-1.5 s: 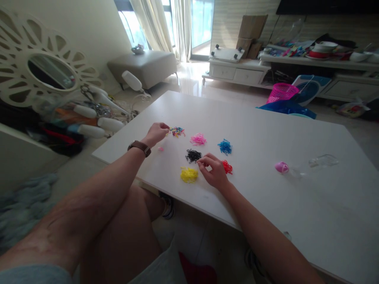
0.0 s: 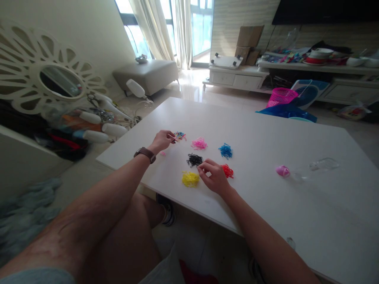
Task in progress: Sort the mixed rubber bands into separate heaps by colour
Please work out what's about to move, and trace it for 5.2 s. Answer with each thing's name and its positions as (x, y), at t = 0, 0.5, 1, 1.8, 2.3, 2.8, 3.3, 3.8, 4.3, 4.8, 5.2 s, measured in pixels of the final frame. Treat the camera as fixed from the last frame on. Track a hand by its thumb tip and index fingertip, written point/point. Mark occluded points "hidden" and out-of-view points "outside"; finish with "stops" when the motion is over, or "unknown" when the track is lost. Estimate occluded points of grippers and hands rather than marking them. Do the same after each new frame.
red rubber band: hidden hidden hidden (180, 145) (180, 145) (184, 142) (209, 154) (207, 157) (207, 157) (211, 157) (211, 158)
left hand: (176, 139)/(175, 139) (177, 142)/(176, 139) (178, 143)/(177, 141) (177, 142)/(175, 142) (180, 147)/(178, 146) (184, 145)/(183, 146) (210, 160)/(208, 157) (208, 161)/(205, 161) stops
right hand: (200, 169)/(199, 174) (200, 169)/(199, 175) (200, 170)/(199, 175) (199, 170)/(199, 175) (199, 170)/(199, 176) (199, 170)/(199, 175) (207, 158)/(207, 158) (207, 159)/(207, 161) (209, 157)/(209, 160) (212, 154)/(213, 158) (213, 154)/(213, 158)

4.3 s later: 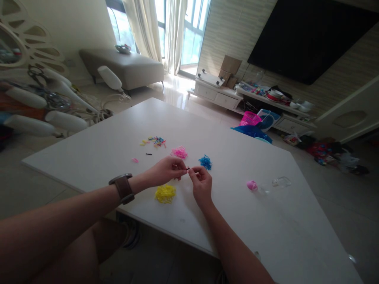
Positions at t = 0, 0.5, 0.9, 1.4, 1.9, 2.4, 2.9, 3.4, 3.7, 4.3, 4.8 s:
pink rubber band: hidden (188, 170) (189, 170) (189, 169) (189, 167) (188, 168) (175, 152) (181, 152) hidden hidden hidden
left hand: (190, 173)/(184, 175) (189, 171)/(184, 172) (188, 173)/(185, 173) (190, 174)/(183, 174) (190, 173)/(184, 173) (190, 169)/(183, 169) (179, 154)/(173, 153) (184, 155)/(179, 154) (192, 173)/(189, 172) (188, 171)/(184, 168) (183, 171)/(181, 166)
right hand: (190, 169)/(189, 172) (193, 167)/(193, 171) (194, 167)/(193, 170) (192, 167)/(192, 170) (192, 167)/(191, 170) (191, 167)/(191, 170) (192, 166)/(193, 168) (192, 169)/(192, 172) (193, 168)/(192, 166) (190, 170)/(189, 171) (182, 175)/(181, 170)

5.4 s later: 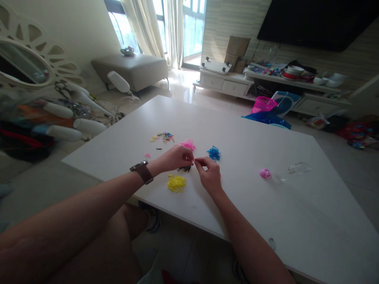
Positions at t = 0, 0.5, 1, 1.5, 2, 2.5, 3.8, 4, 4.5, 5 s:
left hand: (192, 164)/(192, 163) (191, 161)/(191, 163) (192, 161)/(191, 163) (193, 162)/(192, 163) (192, 162)/(192, 164) (190, 161)/(190, 164) (182, 152)/(181, 153) (189, 160)/(188, 162) (172, 144)/(170, 147) (149, 144)/(150, 144)
right hand: (196, 162)/(193, 162) (198, 161)/(196, 163) (199, 160)/(199, 163) (199, 161)/(198, 162) (196, 162)/(195, 164) (195, 164)/(195, 168) (194, 164)/(198, 172) (194, 164)/(196, 169) (219, 152)/(219, 156) (218, 153)/(219, 154)

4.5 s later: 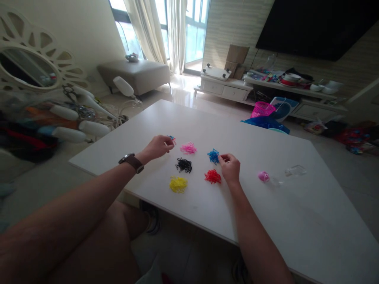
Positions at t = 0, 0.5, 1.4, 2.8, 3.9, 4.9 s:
yellow rubber band: hidden (156, 143) (164, 144) stops
left hand: (175, 146)/(173, 149) (153, 146)/(153, 146) (163, 149)/(166, 146) (156, 146)/(158, 146) (159, 149)/(160, 149) (160, 153)/(161, 150)

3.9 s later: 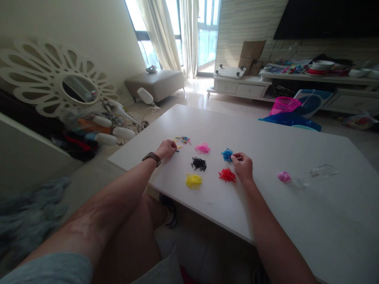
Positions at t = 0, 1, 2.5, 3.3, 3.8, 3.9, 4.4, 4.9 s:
black rubber band: (177, 151) (179, 151) (219, 157) (215, 159) (215, 159) (215, 159) hidden hidden
left hand: (175, 149)/(177, 150) (177, 153)/(178, 150) (206, 151)/(204, 150) (216, 162)/(215, 161) (213, 161)/(212, 161) (213, 161)/(212, 161) (205, 157)/(207, 159) (193, 146)/(196, 148)
right hand: (232, 155)/(232, 158) (232, 156)/(231, 158) (222, 155)/(221, 156) (216, 159)/(215, 159) (215, 161)/(213, 158) (216, 161)/(212, 158) (225, 148)/(222, 149) (214, 144)/(212, 145)

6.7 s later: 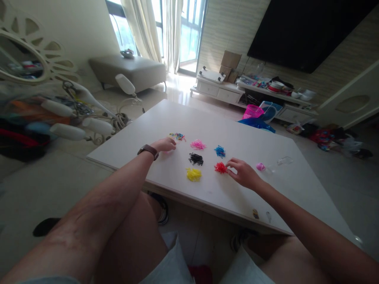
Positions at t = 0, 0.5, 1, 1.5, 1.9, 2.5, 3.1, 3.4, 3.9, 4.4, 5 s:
left hand: (174, 150)/(176, 148) (177, 148)/(178, 145) (181, 148)/(183, 145) (184, 148)/(186, 144) (186, 147)/(187, 144) (191, 143)/(189, 141) (185, 144)/(185, 145) (185, 144)/(186, 145) (196, 171)/(197, 171) (210, 173)/(210, 174) (220, 177)/(219, 177)
right hand: (227, 170)/(225, 171) (240, 178)/(236, 178) (242, 180)/(238, 180) (242, 180)/(239, 181) (242, 180)/(240, 182) (239, 181)/(238, 184) (239, 181)/(239, 185) (241, 182)/(241, 185) (241, 184)/(241, 187) (233, 186)/(229, 185) (226, 190)/(215, 180)

